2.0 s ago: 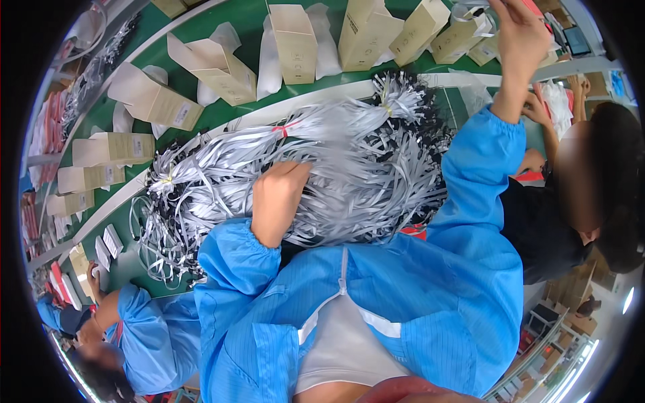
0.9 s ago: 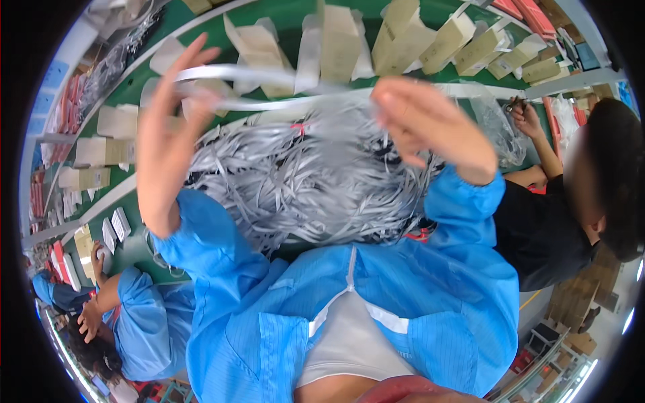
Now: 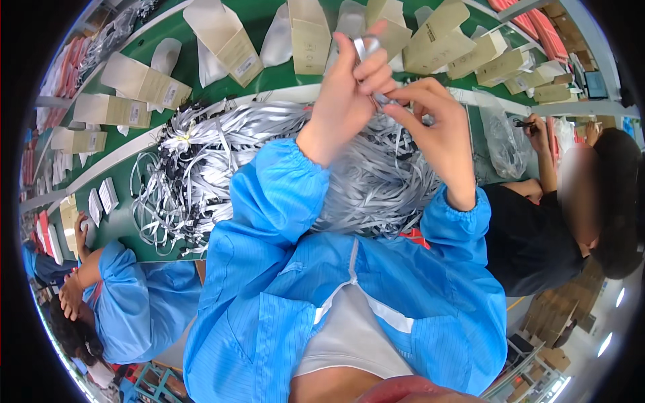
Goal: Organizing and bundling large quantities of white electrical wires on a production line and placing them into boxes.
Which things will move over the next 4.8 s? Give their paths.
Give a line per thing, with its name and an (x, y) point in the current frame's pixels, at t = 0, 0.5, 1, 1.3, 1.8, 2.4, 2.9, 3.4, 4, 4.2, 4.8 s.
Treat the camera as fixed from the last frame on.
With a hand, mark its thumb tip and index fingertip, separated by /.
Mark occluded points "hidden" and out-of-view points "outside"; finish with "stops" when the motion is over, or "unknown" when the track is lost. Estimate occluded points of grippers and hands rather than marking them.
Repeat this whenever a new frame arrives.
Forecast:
silver-white flat cord: (367, 52) (391, 93) (501, 25) hidden hidden hidden hidden hidden hidden hidden hidden
silver-white flat cord: hidden hidden hidden (343, 142) (497, 132) (387, 45) (367, 69) (384, 94) (497, 31) (466, 27) hidden
silver-white flat cord: hidden hidden hidden hidden hidden hidden hidden hidden hidden (345, 179) (400, 57)
left hand: (332, 26)/(392, 24) (388, 68)/(391, 63) (332, 153)/(330, 143) (341, 145)/(340, 137) (459, 59)/(486, 52) (427, 100)/(412, 17) (330, 16)/(381, 27) (369, 43)/(393, 51) (315, 197)/(328, 183) (328, 194)/(341, 184) (392, 1)/outside
right hand: (408, 94)/(407, 80) (410, 95)/(405, 78) (517, 18)/(518, 21) (488, 18)/(484, 24) (432, 189)/(356, 112) (410, 39)/(406, 42) (411, 81)/(413, 68) (400, 102)/(391, 82) (522, 38)/(522, 29) (478, 29)/(479, 20) (380, 119)/(344, 110)

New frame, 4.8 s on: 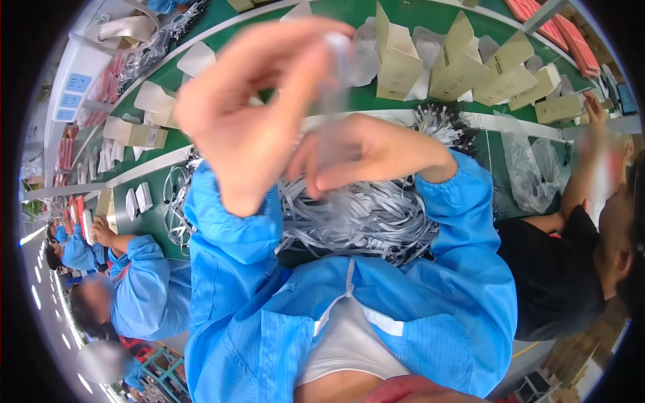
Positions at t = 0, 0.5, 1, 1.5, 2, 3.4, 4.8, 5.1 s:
silver-white flat cord: (333, 106) (246, 139) (402, 132) (345, 67) (471, 72) hidden hidden hidden
silver-white flat cord: hidden hidden hidden hidden hidden hidden (367, 207) (423, 170)
left hand: (297, 55)/(312, 38) (167, 141)/(167, 122) (382, 174)/(392, 112) (339, 53)/(349, 17) (432, 81)/(403, 39) (394, 180)/(400, 144) (357, 249)/(377, 185) (357, 232)/(415, 215)
right hand: (321, 170)/(302, 159) (359, 139)/(370, 141) (454, 77)/(444, 65) (323, 129)/(326, 118) (487, 29)/(480, 44) (500, 111)/(498, 93) (349, 218)/(353, 197) unknown

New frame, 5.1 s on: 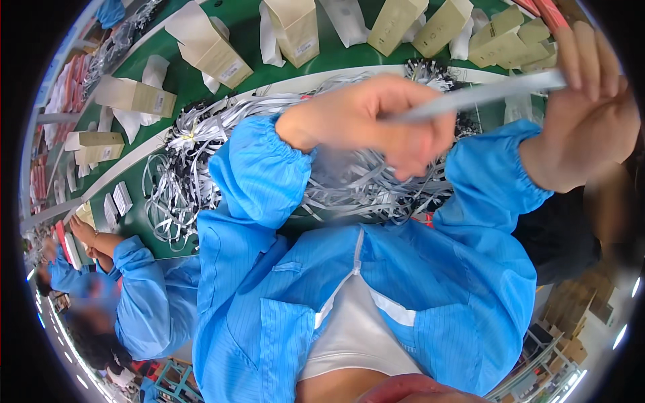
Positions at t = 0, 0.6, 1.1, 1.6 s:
silver-white flat cord: (474, 96) (377, 36) (463, 29) hidden
left hand: (415, 159)/(449, 149) outside (432, 53)/(407, 14) (444, 30)/outside

